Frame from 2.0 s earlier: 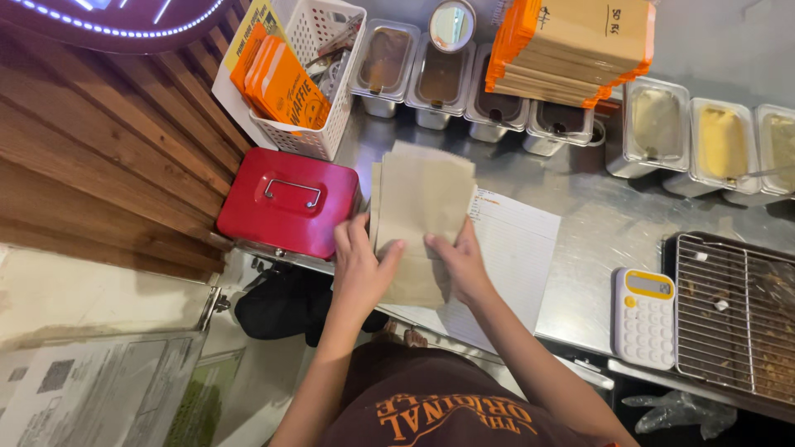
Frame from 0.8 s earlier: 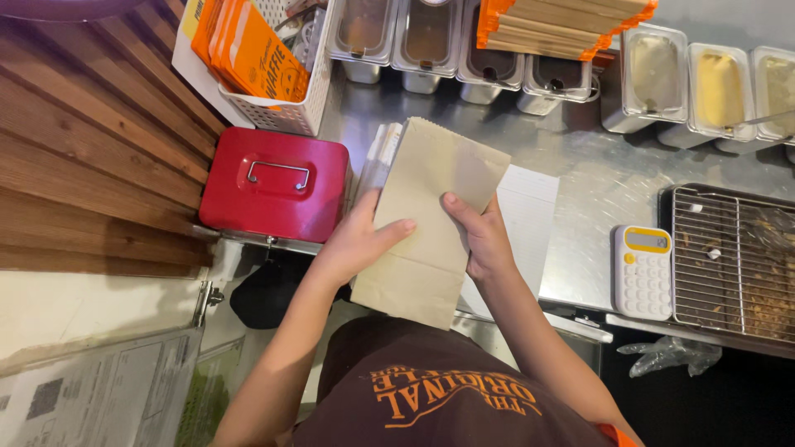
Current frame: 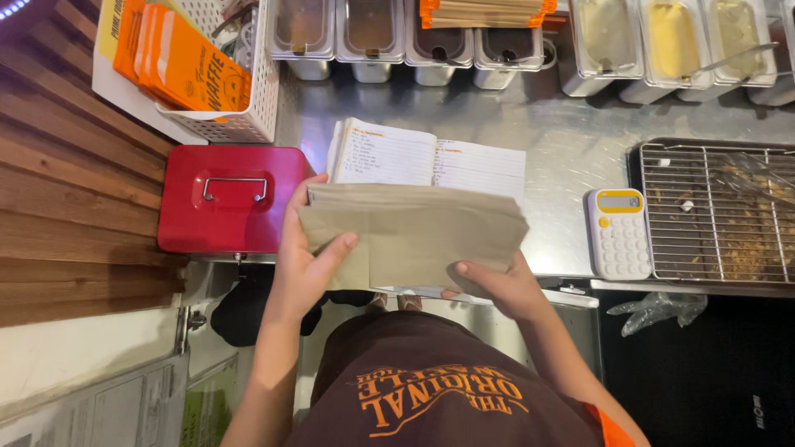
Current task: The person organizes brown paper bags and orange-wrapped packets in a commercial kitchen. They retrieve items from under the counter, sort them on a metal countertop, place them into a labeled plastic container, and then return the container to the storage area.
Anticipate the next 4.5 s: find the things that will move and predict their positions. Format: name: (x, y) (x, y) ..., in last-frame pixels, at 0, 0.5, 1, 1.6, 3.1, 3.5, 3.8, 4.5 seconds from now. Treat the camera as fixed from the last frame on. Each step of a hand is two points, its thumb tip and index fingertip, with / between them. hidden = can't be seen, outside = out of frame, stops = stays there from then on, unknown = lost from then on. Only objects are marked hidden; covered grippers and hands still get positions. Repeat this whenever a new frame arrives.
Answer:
stack of brown paper bags: (412, 233) (454, 244) (447, 235) (467, 238) (508, 218) (463, 216) (476, 220) (476, 216)
stack of brown paper bags: hidden hidden hidden hidden (509, 265) (448, 224) stops
left hand: (355, 236)/(321, 178) (386, 259)/(327, 213) (386, 271)/(331, 246) (394, 282)/(371, 254) (440, 277)/(446, 232) (430, 196)/(435, 177) (439, 207)/(444, 170) (422, 206)/(412, 172)
right hand: (461, 265)/(462, 232) (513, 255)/(504, 248) (505, 258)/(504, 240) (521, 257)/(511, 237) (553, 258)/(563, 234) (513, 259)/(526, 241) (533, 236)/(541, 207) (506, 224)/(509, 210)

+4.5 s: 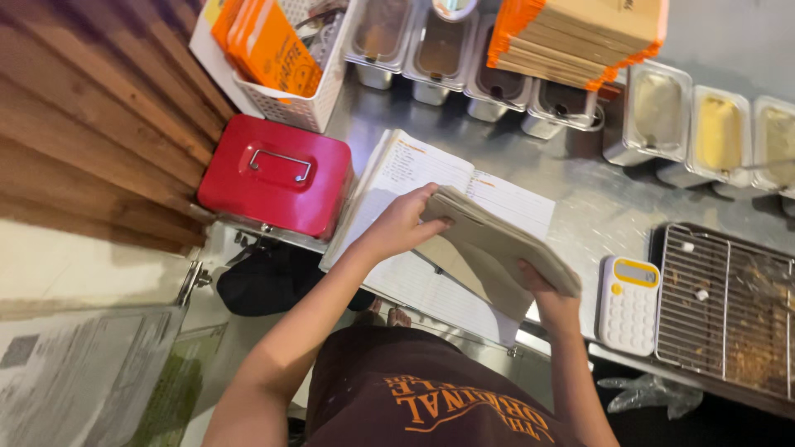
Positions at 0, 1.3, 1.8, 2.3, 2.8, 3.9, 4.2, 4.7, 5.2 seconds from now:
stack of brown paper bags: (497, 248) (92, 105) outside outside outside stops
bunch of orange waffle sleeves: (270, 47) (282, 65) (299, 71) (314, 77) (305, 74) (290, 67) (260, 45) (256, 19) (272, 36)
left hand: (449, 225)/(447, 192) (29, 155)/outside (81, 31)/outside outside (274, 34)/outside (251, 68)/(250, 53) (249, 70)/(224, 37) (273, 69)/(234, 12) (274, 66)/(237, 3)
right hand: (522, 265)/(527, 253) (285, 41)/(253, 23) (267, 28)/(242, 8) (314, 51)/(300, 43) (308, 48)/(299, 53) (272, 36)/(261, 31) (273, 27)/outside (276, 61)/outside outside

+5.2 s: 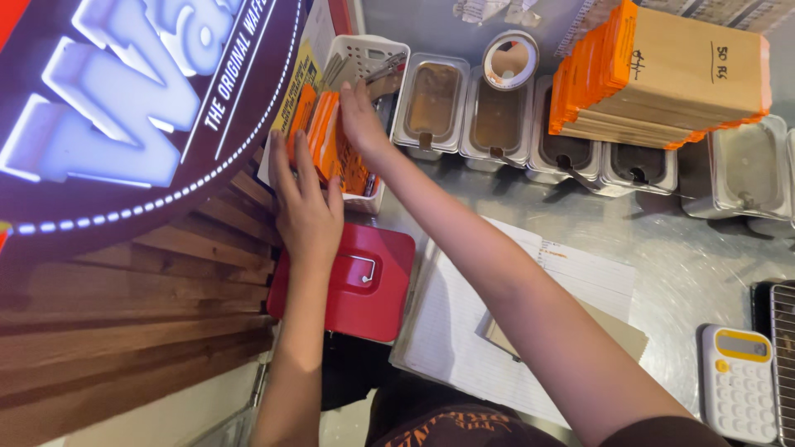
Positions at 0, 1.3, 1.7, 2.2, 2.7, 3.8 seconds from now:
stack of brown paper bags: (565, 338) (568, 356) (659, 387) outside outside (595, 413)
bunch of orange waffle sleeves: (325, 139) (369, 170) (369, 170) (369, 170) hidden hidden
left hand: (336, 180)/(301, 134) (553, 343)/(570, 301) (620, 379)/(643, 374) outside outside outside
right hand: (346, 82)/(355, 72) (578, 388)/(622, 311) (648, 400)/(683, 357) outside/(705, 432) outside (604, 419)/(598, 403)

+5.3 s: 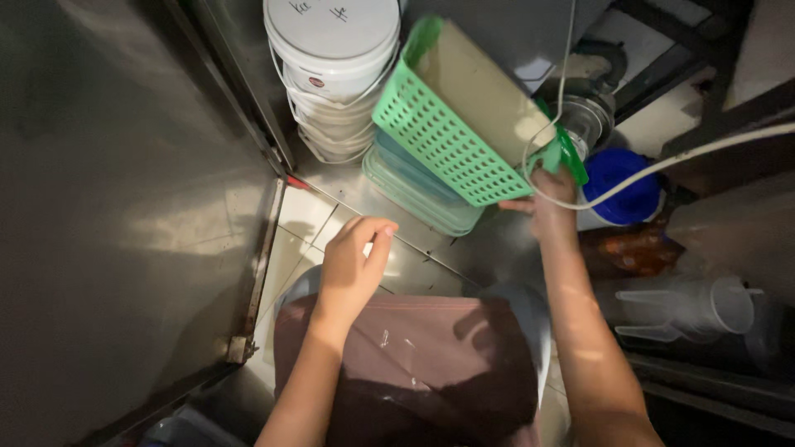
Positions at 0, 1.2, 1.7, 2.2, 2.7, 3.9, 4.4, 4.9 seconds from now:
green perforated basket: (462, 122) (361, 26) (361, 26) (361, 26) (361, 26) (361, 26) (361, 26) hidden
small container with teal lid: (416, 174) (438, 153) (442, 168) (436, 173) (453, 185) (518, 271) (508, 247) (508, 247)
mint green labeled lid: (416, 205) (416, 205) (416, 205) (416, 205) (416, 205) (338, 225) (325, 200) (325, 225)
large clear plastic container: (420, 215) (420, 215) (420, 215) (420, 215) (420, 215) (337, 236) (326, 212) (329, 234)
left hand: (387, 229)/(391, 225) (400, 148)/(379, 134) (391, 158)/(385, 142) (406, 196)/(382, 153) (411, 220)/(393, 177) (262, 279)/(258, 277) (258, 280)/(253, 275) (274, 298)/(266, 288)
right hand: (538, 168)/(531, 155) (477, 182)/(488, 181) (483, 191)/(506, 186) (485, 194)/(493, 187) (508, 208)/(508, 198) (559, 305)/(544, 298) (530, 275)/(539, 282) (409, 224)/(410, 218)

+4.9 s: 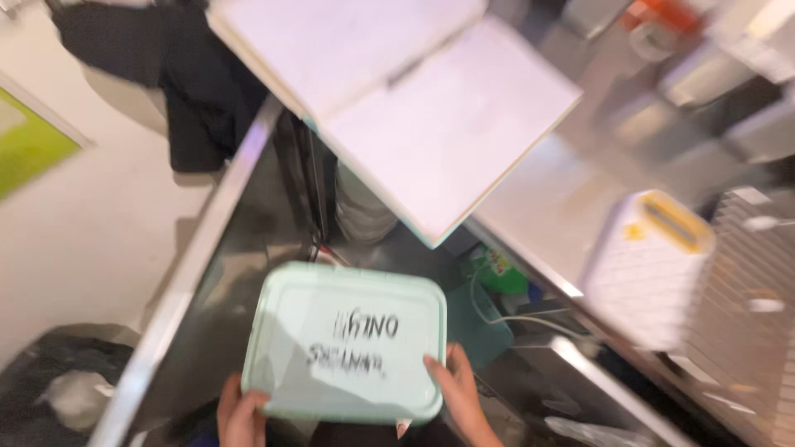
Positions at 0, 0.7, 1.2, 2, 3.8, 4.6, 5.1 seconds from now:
steel cabinet door: (224, 273) (281, 310) (465, 306) (502, 186) stops
mint green labeled lid: (348, 341) (557, 367) outside (648, 69) outside (387, 41) outside
large clear plastic container: (348, 351) outside outside (685, 9) (615, 66) stops
left hand: (261, 393)/(259, 377) (267, 416)/(241, 433) (465, 341)/(440, 357) (437, 148)/(467, 134) outside outside outside
right hand: (430, 362)/(434, 354) outside/(699, 422) (729, 311)/(713, 310) (567, 172)/(565, 189) (597, 239)/(560, 233) (511, 214)/(521, 148) (538, 150)/(554, 124)

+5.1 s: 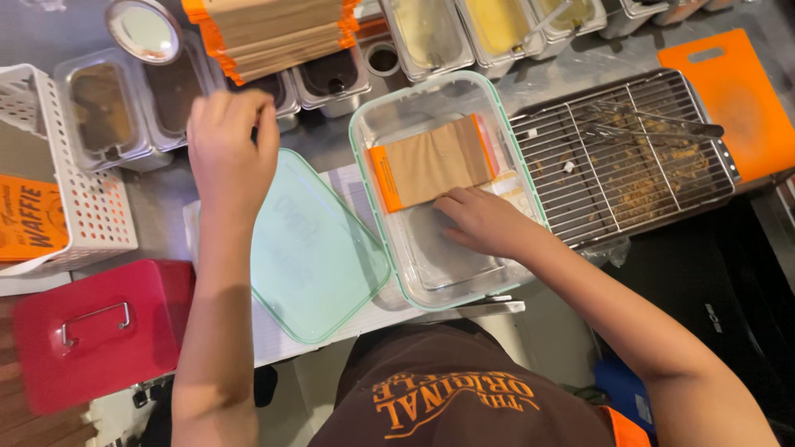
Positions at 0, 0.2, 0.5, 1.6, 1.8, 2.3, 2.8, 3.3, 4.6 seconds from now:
stack of brown and orange packets: (276, 35) (276, 35) (276, 35) (276, 35) outside outside outside (451, 128) (445, 118)
left hand: (268, 110)/(264, 106) (279, 39)/outside unknown
right hand: (449, 235)/(440, 210) (444, 231)/(433, 209) (441, 222)/(428, 199) outside outside outside outside (525, 127)/(500, 106) (534, 179)/(540, 155)

